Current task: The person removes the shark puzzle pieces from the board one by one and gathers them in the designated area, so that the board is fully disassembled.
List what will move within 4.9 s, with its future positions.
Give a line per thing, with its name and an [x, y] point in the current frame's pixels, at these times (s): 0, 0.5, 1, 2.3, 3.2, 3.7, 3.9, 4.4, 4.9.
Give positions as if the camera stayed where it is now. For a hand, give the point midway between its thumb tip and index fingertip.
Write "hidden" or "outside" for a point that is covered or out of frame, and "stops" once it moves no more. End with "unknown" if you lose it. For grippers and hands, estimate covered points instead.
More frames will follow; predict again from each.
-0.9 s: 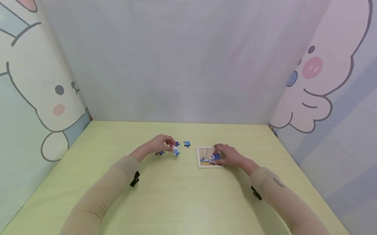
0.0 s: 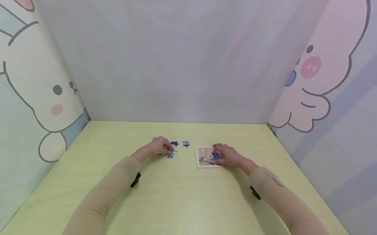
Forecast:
blue puzzle edge piece with white stripe: [215, 157] [215, 157] [215, 157] [215, 157] [215, 157] [215, 156] [215, 156] [213, 153] [206, 152]
left hand: [172, 154] [172, 152] [181, 147] [213, 155] [214, 158] [214, 156] [214, 156] [212, 155] [203, 153]

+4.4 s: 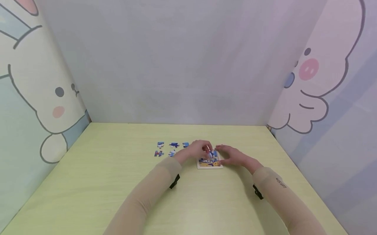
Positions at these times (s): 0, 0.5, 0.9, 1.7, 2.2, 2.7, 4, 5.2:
blue puzzle edge piece with white stripe: [213, 154] [206, 153] [199, 156] [188, 154] [187, 155] hidden hidden hidden
left hand: [212, 156] [204, 154] [196, 156] [185, 155] [188, 154] [198, 160] [203, 165] [204, 163]

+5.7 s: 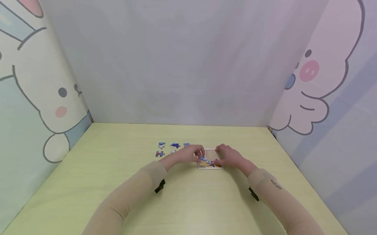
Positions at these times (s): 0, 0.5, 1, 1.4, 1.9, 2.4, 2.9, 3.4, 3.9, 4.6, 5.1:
blue and sandy puzzle corner piece: [203, 162] [197, 158] [186, 157] [175, 156] [164, 158] [160, 162] stops
left hand: [203, 160] [196, 158] [185, 156] [174, 155] [161, 158] [157, 161] [157, 159] [173, 153] [191, 151] [207, 156] [209, 163]

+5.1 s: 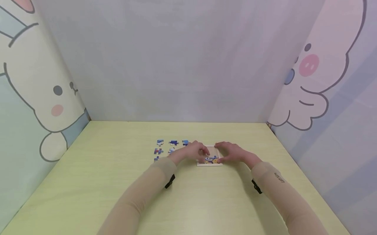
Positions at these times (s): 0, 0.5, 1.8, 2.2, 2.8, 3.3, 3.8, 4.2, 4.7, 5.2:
dark blue and orange puzzle edge piece: [210, 160] [210, 161] [210, 161] [210, 159] [205, 157] [196, 156] [183, 157] [177, 158] [172, 161] [173, 162]
left hand: [208, 160] [207, 162] [208, 161] [207, 159] [203, 157] [194, 156] [182, 156] [174, 158] [170, 161] [172, 158]

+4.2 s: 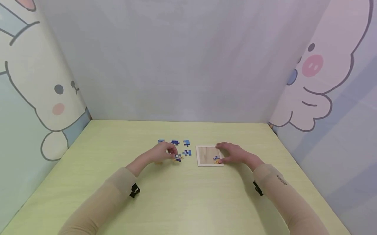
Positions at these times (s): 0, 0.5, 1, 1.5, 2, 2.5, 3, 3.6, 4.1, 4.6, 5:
left hand: [175, 158] [171, 161] [173, 158] [189, 155] [205, 154] [213, 159] [215, 162] [215, 162] [216, 160] [218, 158] [216, 155]

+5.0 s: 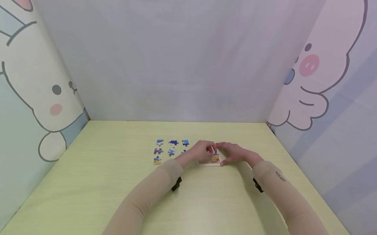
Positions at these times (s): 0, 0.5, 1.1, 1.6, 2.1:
orange and blue puzzle corner piece: [216, 157] [213, 155] [203, 156] [193, 158] [187, 162]
left hand: [215, 155] [212, 153] [202, 155] [191, 157] [187, 160]

